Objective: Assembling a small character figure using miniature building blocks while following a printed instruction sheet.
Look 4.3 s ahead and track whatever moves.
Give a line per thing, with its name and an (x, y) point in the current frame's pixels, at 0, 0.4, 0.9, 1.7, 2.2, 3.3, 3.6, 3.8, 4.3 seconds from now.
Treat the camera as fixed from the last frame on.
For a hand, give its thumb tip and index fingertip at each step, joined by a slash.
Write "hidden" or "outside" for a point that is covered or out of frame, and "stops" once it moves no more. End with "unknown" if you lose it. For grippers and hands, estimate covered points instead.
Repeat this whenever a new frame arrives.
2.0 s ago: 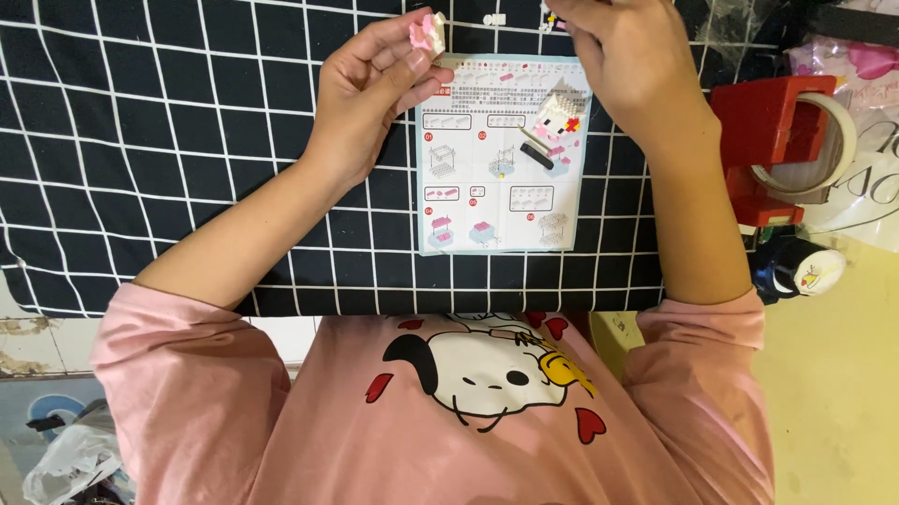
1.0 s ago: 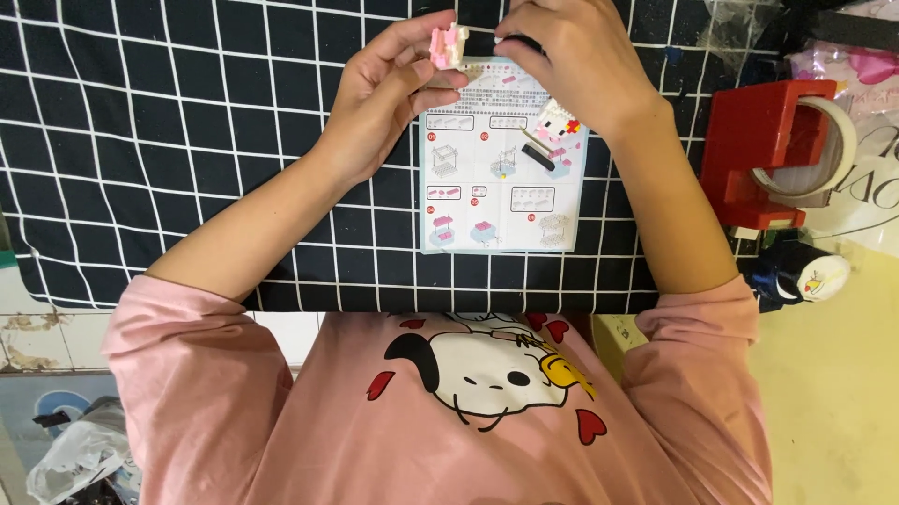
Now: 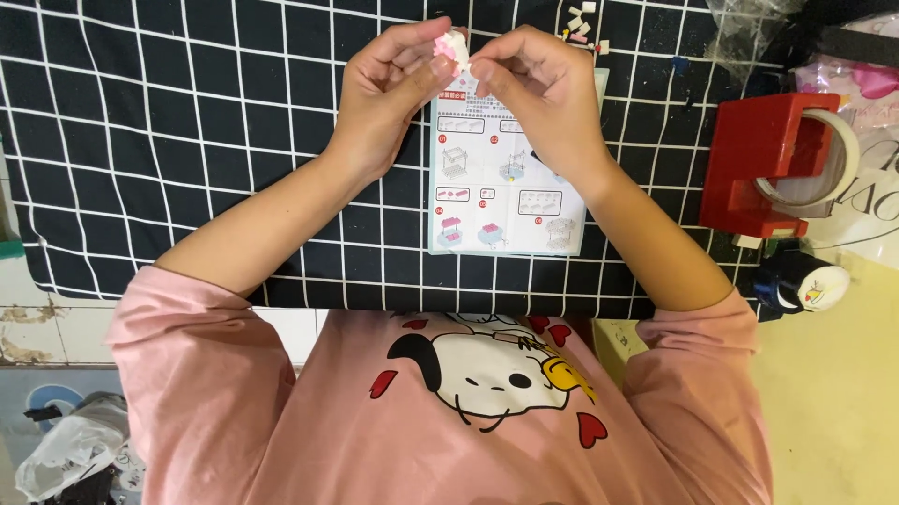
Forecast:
pink and white block figure body: (451, 49) (452, 51) (452, 55) (464, 56) (469, 54) (520, 139) (519, 139) (520, 141) (525, 143)
white block cat head with red bow: (569, 123) (569, 123) (569, 123) (569, 123) (569, 123) (543, 116) stops
left hand: (448, 69)/(448, 27) (452, 73)/(447, 33) (451, 75)/(446, 39) (458, 74)/(456, 33) (468, 70)/(469, 29) (509, 163)/(520, 116) (512, 161)/(517, 120) (512, 163)/(516, 120) (516, 161)/(507, 129)
right hand: (474, 67)/(474, 65) (472, 64)/(474, 66) (473, 61)/(472, 62) (503, 48)/(487, 59) (579, 135)/(560, 94) (554, 135)/(552, 99) (552, 134)/(553, 96) (555, 134)/(551, 95) (513, 157)/(551, 88)

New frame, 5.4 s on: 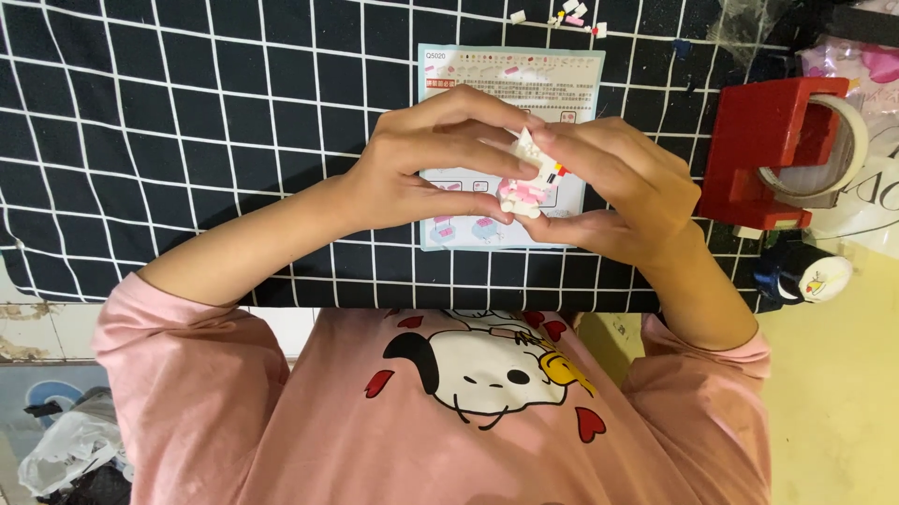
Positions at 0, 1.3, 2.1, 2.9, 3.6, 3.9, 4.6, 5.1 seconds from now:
pink and white block figure body: (521, 198) (529, 160) (524, 143) (523, 186) (526, 206) (533, 206) (530, 201) (526, 184)
white block cat head with red bow: (538, 159) (561, 128) (590, 123) (580, 191) (590, 207) (588, 210) (583, 199) (579, 170)
left hand: (507, 216)/(531, 172) (514, 185)/(513, 110) (518, 177)/(503, 95) (475, 218)/(506, 196) (491, 238)/(510, 229) (503, 240)/(516, 228) (505, 231)/(517, 204) (513, 212)/(511, 165)
right hand: (506, 203)/(544, 142) (555, 159)/(571, 136) (580, 147)/(633, 103) (578, 209)/(615, 196) (584, 232)/(625, 215) (592, 225)/(626, 218) (571, 215)/(612, 191) (550, 210)/(612, 152)

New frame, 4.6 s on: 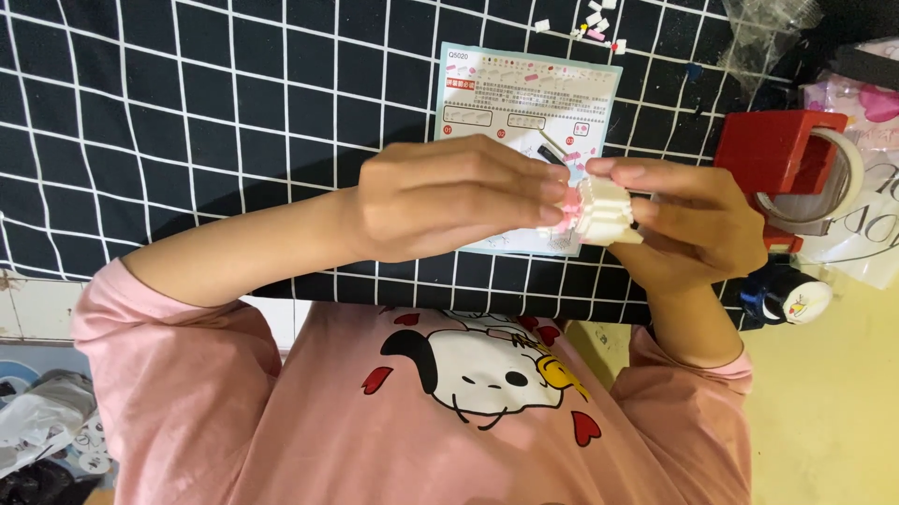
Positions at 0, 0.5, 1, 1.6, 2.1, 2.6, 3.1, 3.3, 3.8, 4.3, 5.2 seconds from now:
pink and white block figure body: (566, 210) (558, 193) (527, 204) (535, 200) (546, 182) (555, 178) (561, 175) (562, 176) (563, 169) (539, 139) (532, 165)
white block cat head with red bow: (604, 212) (604, 183) (570, 198) (576, 196) (588, 182) (597, 177) (605, 179) (608, 180) (604, 171) (577, 155) (568, 189)
left hand: (536, 238)/(554, 213) (541, 220)/(547, 173) (514, 230)/(545, 171) (523, 227)/(542, 176) (533, 198)/(543, 157) (535, 192)/(551, 148) (542, 189)/(557, 147) (541, 198)/(556, 152) (542, 190)/(555, 141) (539, 168)/(542, 104) (533, 185)/(527, 128)
right hand: (589, 227)/(634, 207) (569, 220)/(638, 169) (557, 242)/(598, 189) (568, 234)/(607, 184) (567, 220)/(618, 174) (573, 208)/(625, 173) (576, 209)/(649, 174) (574, 205)/(646, 175) (576, 193)/(640, 167) (545, 174)/(607, 161) (531, 198)/(601, 194)

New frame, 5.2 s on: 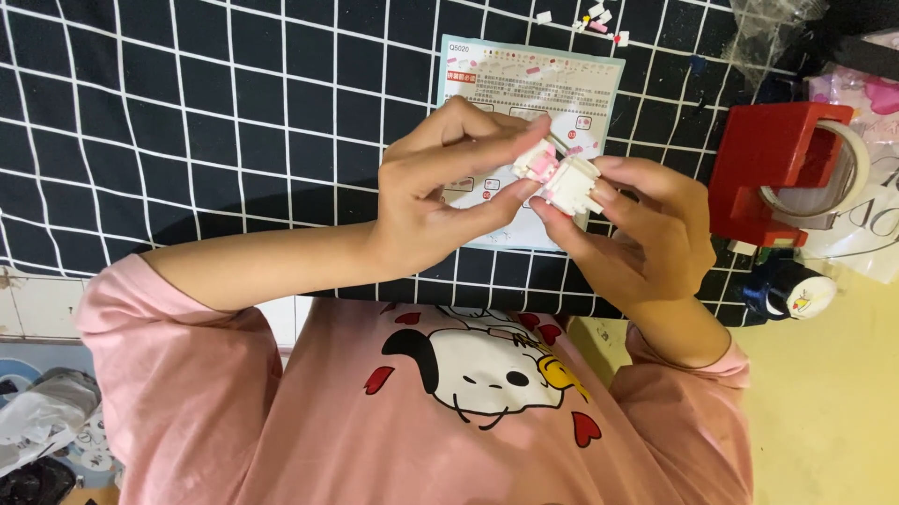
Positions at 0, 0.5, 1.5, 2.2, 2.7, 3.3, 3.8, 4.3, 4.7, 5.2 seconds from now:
pink and white block figure body: (537, 163) (535, 165) (547, 141) (537, 86) (541, 86) hidden hidden (510, 92) (500, 64) (504, 72)
white block cat head with red bow: (573, 187) (566, 193) (539, 171) (550, 117) (536, 107) (539, 111) (537, 108) (514, 62) (496, 27) (504, 36)
left hand: (537, 183)/(532, 125) (533, 178)/(535, 131) (532, 198)/(550, 126) (527, 132)/(543, 70) (522, 131)/(526, 79) (523, 139)/(538, 113) (521, 129)/(529, 114) (519, 96)/(519, 48) (495, 52)/(494, 7) (511, 92)/(503, 17)
right hand: (535, 196)/(607, 192) (523, 217)/(599, 203) (524, 184)/(555, 122) (534, 150)/(563, 69) (553, 98)/(549, 91) (551, 112)/(547, 91) (560, 105)/(555, 84) (535, 180)/(512, 163) (508, 230)/(492, 218) (516, 235)/(497, 226)

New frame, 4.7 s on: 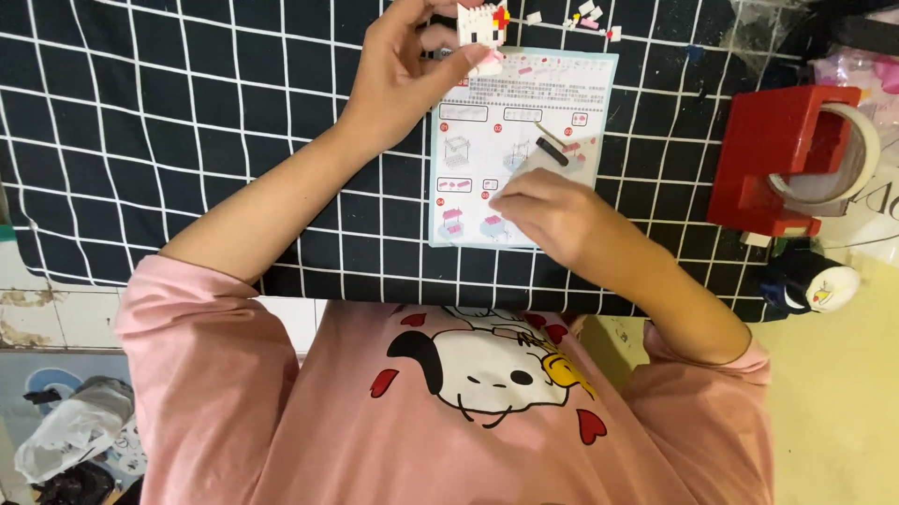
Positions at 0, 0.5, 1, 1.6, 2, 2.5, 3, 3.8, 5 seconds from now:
pink and white block figure body: (486, 60) (490, 67) (499, 94) (510, 120) (520, 135) (519, 143) hidden hidden hidden
white block cat head with red bow: (480, 25) (488, 33) (497, 59) (511, 88) (522, 105) (524, 114) (520, 118) stops
tiny yellow brick: hidden hidden hidden (555, 120) (557, 123) hidden hidden (527, 141) (523, 145)
left hand: (481, 49)/(476, 6) (499, 87)/(484, 14) (506, 119)/(496, 41) (517, 148)/(512, 66) (526, 161)/(521, 87) (529, 167)/(528, 99) (524, 149)/(531, 107) (519, 145)/(523, 97) (514, 144)/(517, 107)
right hand: (505, 223)/(489, 212) (514, 228)/(496, 220) (543, 145)/(541, 145) (554, 122)/(566, 106) (554, 125)/(575, 105) (535, 130)/(565, 102) (527, 145)/(567, 93) (520, 144)/(554, 88) (519, 153)/(534, 103)

